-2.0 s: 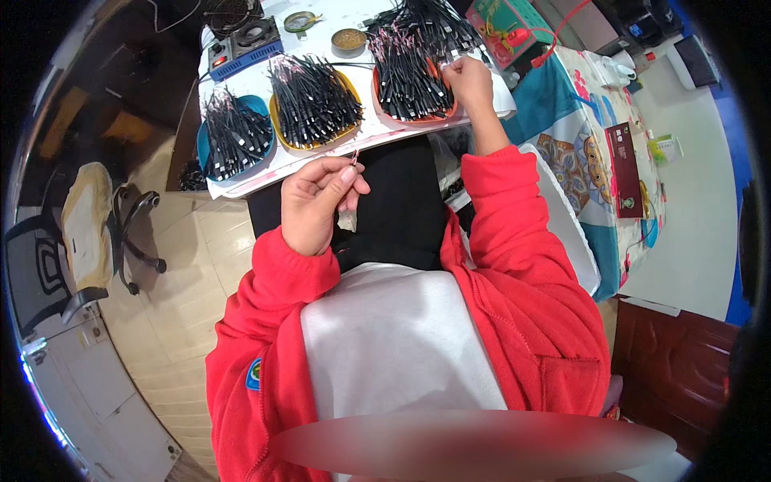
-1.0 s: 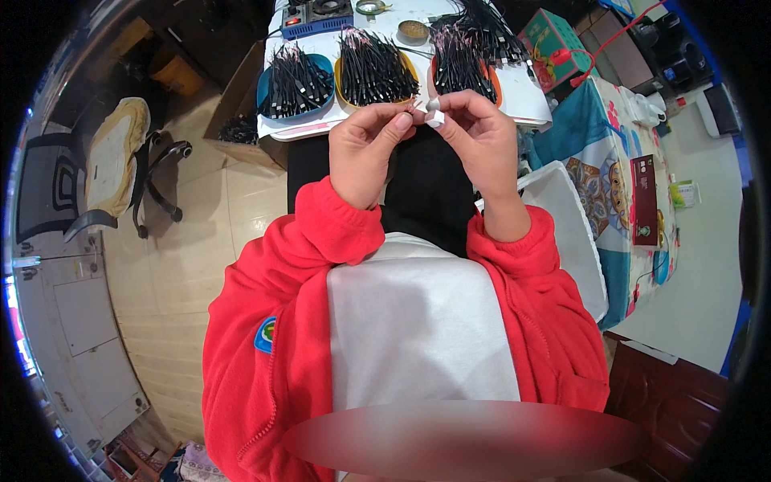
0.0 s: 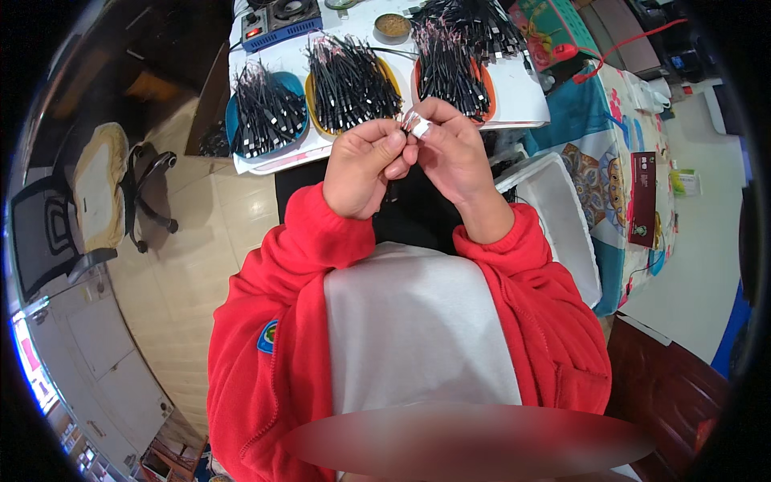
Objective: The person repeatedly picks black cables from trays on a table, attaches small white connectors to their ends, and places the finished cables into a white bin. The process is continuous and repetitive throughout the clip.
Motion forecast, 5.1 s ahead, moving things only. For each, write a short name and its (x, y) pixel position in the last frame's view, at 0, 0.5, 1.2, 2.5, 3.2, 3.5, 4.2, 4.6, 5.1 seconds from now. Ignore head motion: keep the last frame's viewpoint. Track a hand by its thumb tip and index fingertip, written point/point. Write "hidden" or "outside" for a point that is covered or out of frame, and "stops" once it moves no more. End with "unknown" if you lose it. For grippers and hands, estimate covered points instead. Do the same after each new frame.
bunch of black cables: (401, 139) (388, 127) (401, 122) (398, 167) (400, 186) (402, 194) (409, 195) (402, 189) (399, 199)
left hand: (397, 135)/(411, 136) (388, 122)/(400, 127) (394, 81)/(411, 88) (394, 173)/(413, 165) (396, 189)/(413, 189) (396, 196)/(413, 200) (405, 204)/(418, 202) (399, 200)/(409, 199) (397, 211)/(403, 212)
right hand: (420, 127)/(415, 118) (437, 69)/(428, 65) (458, 99)/(462, 104) (417, 166)/(416, 153) (425, 180)/(420, 160) (430, 181)/(411, 171) (416, 179)/(403, 165) (422, 167)/(417, 167) (452, 168)/(450, 154)

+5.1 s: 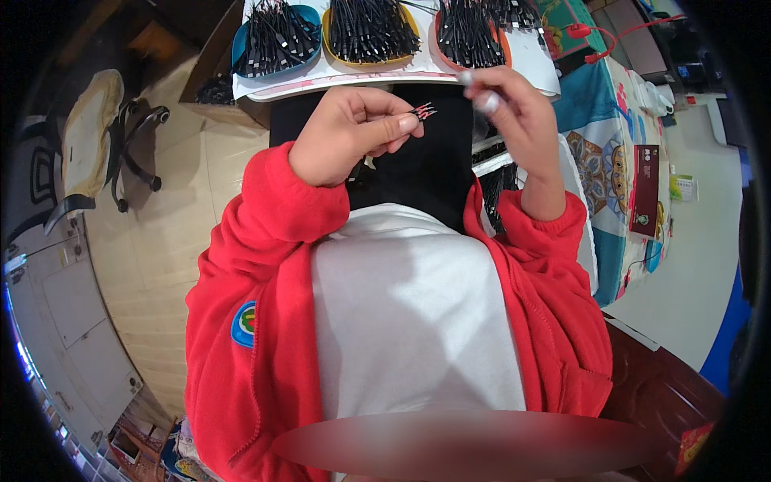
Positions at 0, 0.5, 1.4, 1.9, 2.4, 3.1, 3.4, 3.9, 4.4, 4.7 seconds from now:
bunch of black cables: (417, 114) (432, 147) (389, 134) (416, 149) (409, 164) (415, 163) (412, 155) (419, 170) (428, 136) (446, 96)
left hand: (414, 125)/(419, 132) (427, 151)/(429, 155) (408, 150)/(417, 133) (408, 150)/(422, 151) (400, 160)/(416, 156) (395, 163)/(412, 155) (400, 156)/(408, 152) (408, 166)/(417, 159) (416, 132)/(432, 131) (434, 98)/(446, 94)
right hand: (475, 93)/(473, 79) (459, 142)/(457, 129) (442, 134)/(439, 140) (443, 150)/(440, 137) (449, 161)/(450, 132) (440, 162)/(431, 155) (440, 162)/(444, 149) (435, 173)/(431, 164) (452, 138)/(457, 124) (461, 98)/(463, 87)

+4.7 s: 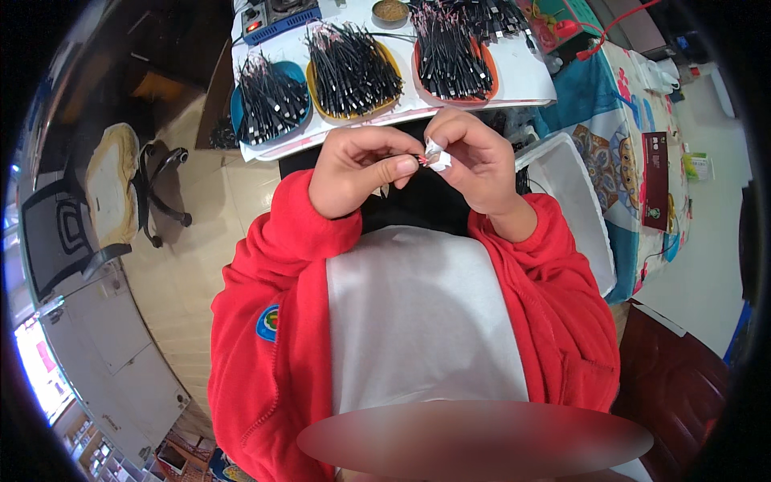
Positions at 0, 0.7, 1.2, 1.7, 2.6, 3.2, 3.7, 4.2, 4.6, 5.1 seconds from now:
bunch of black cables: (419, 160) outside (382, 18) (378, 11) (274, 7) (284, 6) (278, 2) (448, 122) hidden hidden
left hand: (409, 165)/(421, 155) outside (371, 19)/(375, 19) (376, 10)/(377, 7) (273, 9)/(275, 6) (274, 8)/(277, 5) (281, 6)/(286, 1) (416, 89)/(420, 58) (370, 119)/(379, 107) (257, 97)/(252, 94)
right hand: (433, 162)/(433, 150) (438, 85)/(431, 76) (431, 100)/(425, 89) (432, 103)/(424, 90) (417, 113)/(409, 103) (421, 112)/(414, 102) (422, 127)/(413, 117) (469, 150)/(454, 144) (617, 232)/(612, 230) (519, 186)/(528, 199)

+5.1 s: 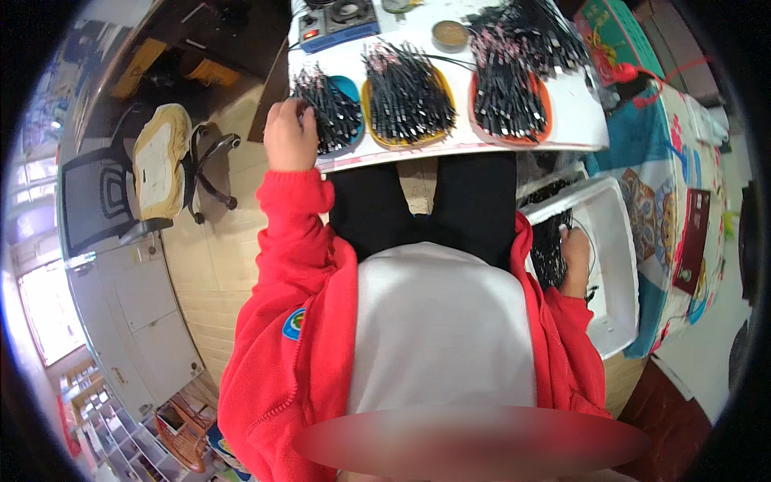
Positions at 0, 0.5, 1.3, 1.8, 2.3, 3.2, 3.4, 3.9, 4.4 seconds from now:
bunch of black cables: hidden hidden (292, 79) (252, 120) (377, 148) (257, 98) (294, 78) (275, 88) (334, 105)
left hand: (311, 109)/(306, 105) (308, 93)/(300, 100) (298, 87)/(298, 88) (256, 123)/(261, 114) (352, 131)/(368, 124) (267, 94)/(275, 97) (301, 77)/(305, 87) (286, 76)/(290, 80) (332, 118)/(343, 109)
right hand: (560, 225)/(567, 238) (464, 114)/(476, 119) (445, 65)/(458, 63) (447, 91)/(458, 87) (415, 198)/(427, 190) (380, 146)/(380, 143) (376, 166)/(380, 164) (407, 169)/(409, 169) (407, 151)/(405, 149)

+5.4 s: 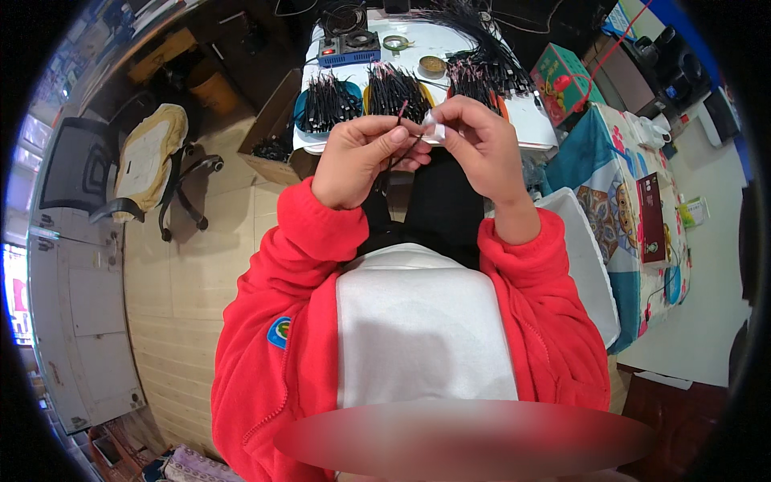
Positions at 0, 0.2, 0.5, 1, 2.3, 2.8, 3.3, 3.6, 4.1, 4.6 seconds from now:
bunch of black cables: (398, 145) (406, 164) (414, 156) (419, 150) (433, 83) (437, 76) (442, 80) (448, 94) (427, 77) (414, 56)
left hand: (402, 130)/(419, 127) (409, 147)/(430, 154) (412, 162)/(429, 176) (412, 156)/(429, 146) (434, 67)/(446, 67) (435, 71)/(445, 73) (441, 79)/(450, 87) (444, 91)/(453, 101) (427, 76)/(435, 86) (411, 38)/(424, 43)
right hand: (436, 132)/(433, 121) (437, 138)/(433, 129) (430, 147)/(427, 134) (436, 138)/(428, 133) (444, 93)/(445, 89) (452, 82)/(452, 80) (458, 73)/(452, 70) (460, 86)/(444, 82) (483, 52)/(491, 56) (463, 81)/(467, 82)

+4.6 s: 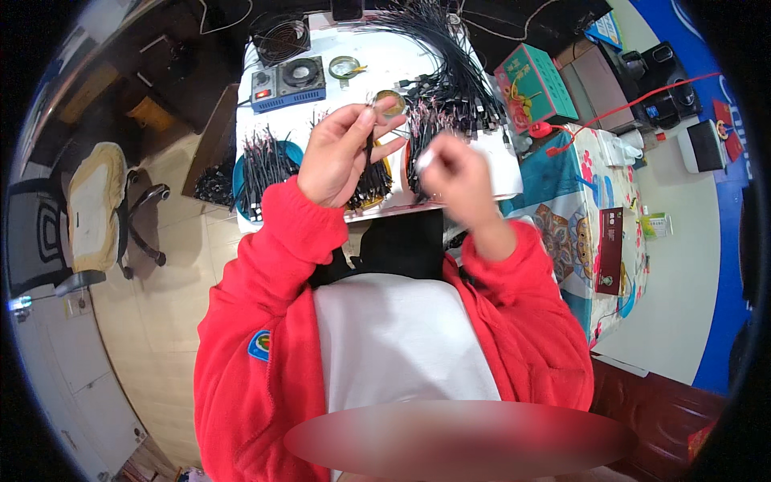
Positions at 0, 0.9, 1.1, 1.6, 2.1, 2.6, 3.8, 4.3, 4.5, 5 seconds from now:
bunch of black cables: (369, 139) (316, 198) (324, 193) (347, 174) (353, 178) (362, 197) (369, 203) (366, 210) (361, 222) (374, 221)
left hand: (366, 109)/(383, 117) (300, 144)/(313, 155) (323, 176)/(336, 189) (337, 173)/(352, 170) (349, 183)/(364, 184) (357, 195)/(370, 210) (365, 206)/(377, 210) (360, 215)/(367, 224) (358, 224)/(364, 235) (365, 229)/(367, 228)
right hand: (427, 159)/(433, 160) (365, 266)/(366, 256) (386, 196)/(380, 190) (375, 169)/(374, 161) (378, 173)/(374, 171) (378, 187)/(370, 176) (371, 189)/(370, 170) (397, 179)/(399, 182) (408, 200)/(402, 187) (392, 220)/(390, 213)

